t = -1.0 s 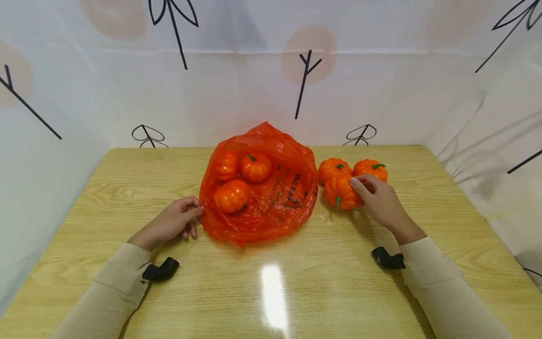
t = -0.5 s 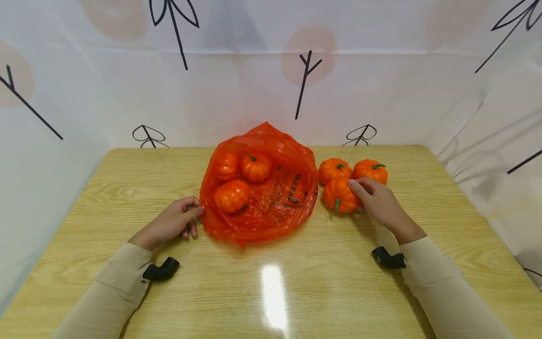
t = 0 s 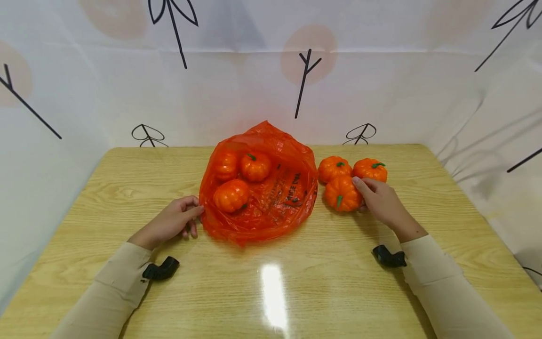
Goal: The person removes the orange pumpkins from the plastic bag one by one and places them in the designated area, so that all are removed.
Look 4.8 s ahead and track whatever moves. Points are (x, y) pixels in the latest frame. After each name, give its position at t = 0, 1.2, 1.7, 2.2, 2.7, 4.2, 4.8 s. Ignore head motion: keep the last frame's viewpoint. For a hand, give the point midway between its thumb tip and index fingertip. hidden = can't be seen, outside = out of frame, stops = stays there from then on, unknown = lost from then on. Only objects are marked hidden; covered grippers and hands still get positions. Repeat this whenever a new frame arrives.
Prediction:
right hand: (361, 183) (364, 182) (370, 176) (345, 174) (315, 176) (249, 187) (243, 198)

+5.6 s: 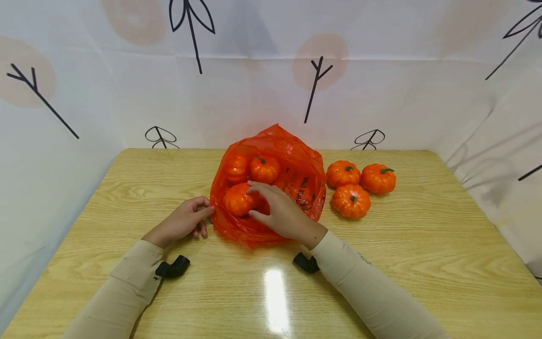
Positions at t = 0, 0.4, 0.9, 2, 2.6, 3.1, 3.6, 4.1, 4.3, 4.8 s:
small orange pumpkin: (241, 199) (242, 198) (245, 197) (249, 195) (254, 190) (262, 189) (268, 190) (271, 192) (273, 192) (278, 191)
right hand: (254, 204) (254, 202) (260, 201) (264, 198) (269, 194) (278, 194) (285, 194) (289, 196) (292, 194) (295, 193)

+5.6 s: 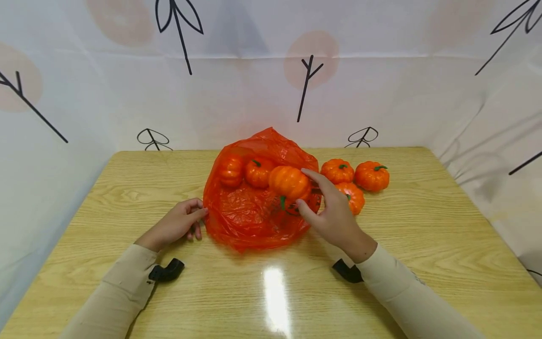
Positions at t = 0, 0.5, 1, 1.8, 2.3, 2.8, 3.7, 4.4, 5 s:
small orange pumpkin: (289, 183) (299, 180) (316, 172) (348, 162) (371, 157) (387, 156) (407, 158) (414, 168) (409, 175)
right hand: (306, 187) (317, 184) (336, 176) (368, 162) (391, 159) (408, 157) (433, 159) (438, 166) (432, 171)

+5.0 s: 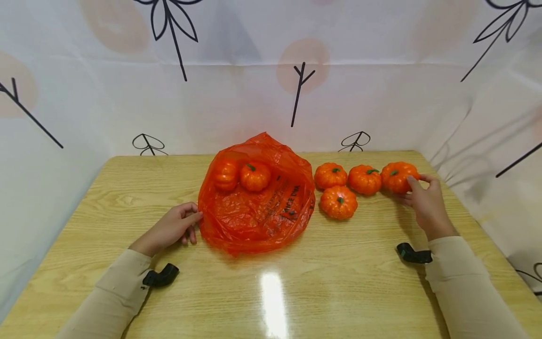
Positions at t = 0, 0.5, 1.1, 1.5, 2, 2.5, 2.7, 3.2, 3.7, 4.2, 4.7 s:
right hand: (422, 174) (421, 175) (421, 175) (421, 176) (421, 177) (421, 179) (418, 179) (419, 168) (357, 164) (314, 163) (293, 148)

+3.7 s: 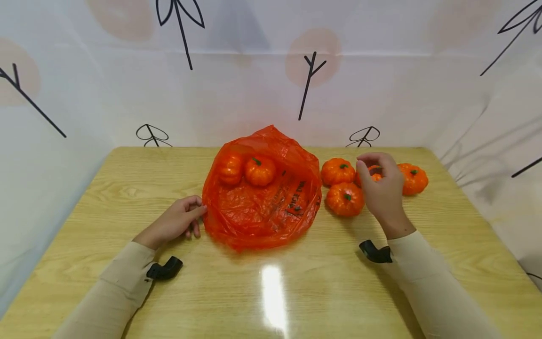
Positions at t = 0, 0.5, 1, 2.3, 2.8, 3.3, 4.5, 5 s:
right hand: (367, 161) (323, 159) (302, 143) (266, 159) (266, 165) (265, 169) (263, 178) (263, 180)

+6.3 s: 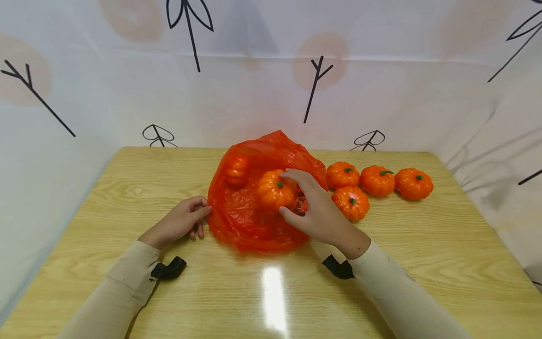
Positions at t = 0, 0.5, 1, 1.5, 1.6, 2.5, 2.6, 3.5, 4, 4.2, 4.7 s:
small orange pumpkin: (276, 190) (302, 190) (328, 188) (354, 184) (363, 185) (390, 193) (388, 194) (385, 203) stops
right hand: (287, 193) (310, 192) (335, 187) (365, 184) (372, 184) (400, 187) (398, 189) (392, 199) (391, 199) (391, 198) (396, 192)

